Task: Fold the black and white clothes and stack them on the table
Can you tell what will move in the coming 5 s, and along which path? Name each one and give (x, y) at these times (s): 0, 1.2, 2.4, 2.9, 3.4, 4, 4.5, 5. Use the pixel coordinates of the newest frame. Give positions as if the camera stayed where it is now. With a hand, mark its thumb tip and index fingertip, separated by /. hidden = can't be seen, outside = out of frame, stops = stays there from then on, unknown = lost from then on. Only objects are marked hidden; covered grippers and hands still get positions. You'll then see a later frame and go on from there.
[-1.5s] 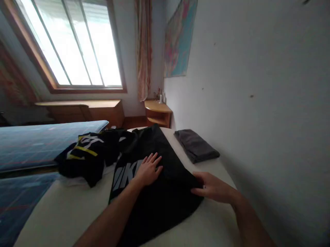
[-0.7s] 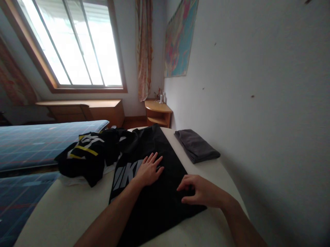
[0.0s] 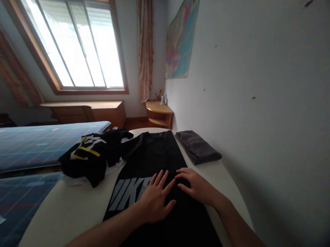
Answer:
black Nike T-shirt: (159, 184) (157, 194) (150, 201) (149, 202) (148, 202) (151, 202) stops
left hand: (174, 203)/(176, 180) (176, 224)/(180, 194) (122, 165)/(119, 162) (121, 164)/(120, 161) (113, 158)/(112, 143) (133, 169)/(144, 164) (131, 173)/(132, 167) (123, 176)/(129, 169)
right hand: (179, 186)/(175, 179) (169, 154)/(174, 148) (163, 152)/(167, 148) (165, 152)/(164, 150) (160, 155)/(158, 152) (154, 164)/(151, 155) (152, 165)/(147, 165) (154, 163)/(151, 160)

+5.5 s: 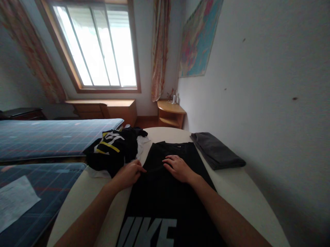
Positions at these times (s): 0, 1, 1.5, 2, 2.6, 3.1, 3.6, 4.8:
black Nike T-shirt: (168, 203) (167, 199) (169, 200) (168, 199) (172, 200) (178, 200) (180, 199) (173, 187)
left hand: (138, 173)/(147, 173) (142, 172)/(146, 168) (143, 171)/(143, 164) (144, 169)/(143, 166) (155, 174)/(152, 175) (166, 183)/(164, 184) (168, 186)/(174, 173) (155, 185)/(153, 169)
right hand: (165, 165)/(162, 162) (152, 148)/(149, 145) (151, 150)/(156, 144) (154, 156)/(154, 154) (156, 161)/(157, 149) (168, 162)/(162, 146) (174, 161)/(171, 149) (167, 148)/(169, 143)

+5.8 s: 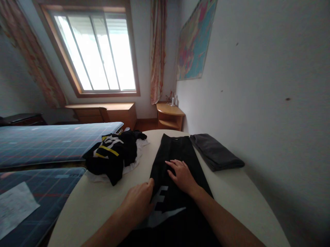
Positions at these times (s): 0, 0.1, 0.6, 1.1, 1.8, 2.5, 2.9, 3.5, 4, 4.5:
black Nike T-shirt: (174, 196) (174, 196) (175, 196) (177, 196) (176, 197) (173, 178) (175, 178) stops
left hand: (149, 202)/(154, 190) (145, 203)/(154, 193) (146, 206)/(161, 184) (161, 198)/(166, 197) (156, 180)/(161, 173) (152, 171)/(157, 169) (152, 171)/(157, 169) (154, 171)/(158, 169) (158, 180)/(162, 178) (165, 198)/(167, 202)
right hand: (169, 170)/(165, 162) (169, 169)/(166, 163) (174, 167)/(168, 160) (175, 166)/(170, 160) (170, 177)/(173, 164) (168, 162)/(166, 159) outside/(146, 227) (153, 239)/(154, 241) (173, 207)/(171, 211) (187, 181)/(184, 179)

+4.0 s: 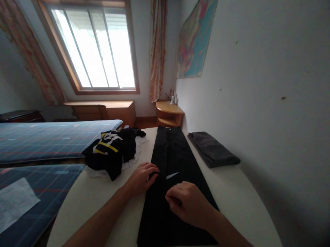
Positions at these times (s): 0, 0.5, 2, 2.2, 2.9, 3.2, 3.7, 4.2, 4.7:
black Nike T-shirt: (174, 174) (174, 174) (176, 177) (176, 177) (177, 181) (178, 186) (179, 192) (180, 203) (180, 203)
left hand: (156, 176)/(160, 173) (162, 192)/(165, 196) (169, 198)/(172, 201) (173, 199)/(176, 200) (178, 213)/(182, 214) (180, 218)/(186, 217) (173, 220)/(184, 205) (167, 210)/(179, 191) (170, 204)/(181, 190)
right hand: (170, 200)/(168, 204) (184, 176)/(181, 174) (183, 182)/(180, 180) (182, 182)/(180, 180) (182, 186)/(180, 187) (182, 193)/(181, 194) (186, 188)/(184, 186) (179, 178)/(174, 171) (177, 175)/(174, 168)

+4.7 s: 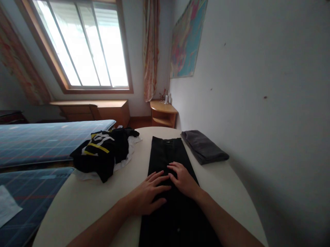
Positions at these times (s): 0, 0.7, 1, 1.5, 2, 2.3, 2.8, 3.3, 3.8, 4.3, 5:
black Nike T-shirt: (173, 200) (173, 200) (173, 200) (172, 200) (166, 194) (166, 189) (165, 179) (165, 174) stops
left hand: (163, 202)/(173, 188) (164, 208)/(173, 183) (164, 211)/(176, 187) (163, 187)/(168, 174) (153, 175)/(153, 163) (154, 176)/(156, 170) (159, 178)/(156, 163) (163, 189)/(162, 172) (160, 192)/(165, 175) (162, 194)/(166, 175) (139, 245)/(151, 243)
right hand: (170, 174)/(167, 167) (171, 174)/(170, 164) (171, 174)/(168, 161) (171, 176)/(168, 165) (177, 190)/(173, 173) (173, 181)/(173, 166) (170, 182)/(171, 168) (170, 174)/(171, 162) (168, 181)/(165, 170) (166, 182)/(163, 171) (196, 244)/(183, 220)

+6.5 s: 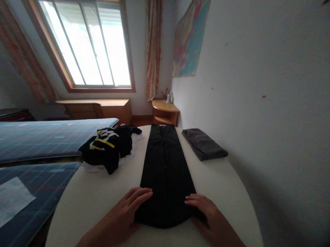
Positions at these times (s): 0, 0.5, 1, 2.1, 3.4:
black Nike T-shirt: (166, 169) (166, 170) (168, 170) (166, 163) (168, 180)
left hand: (131, 216)/(152, 194) (136, 222)/(157, 215) (149, 170)/(152, 168) (152, 159)/(152, 155) (154, 176)/(164, 171)
right hand: (194, 216)/(184, 205) (194, 225)/(178, 210) (190, 172)/(189, 175) (180, 163)/(180, 152) (175, 181)/(175, 173)

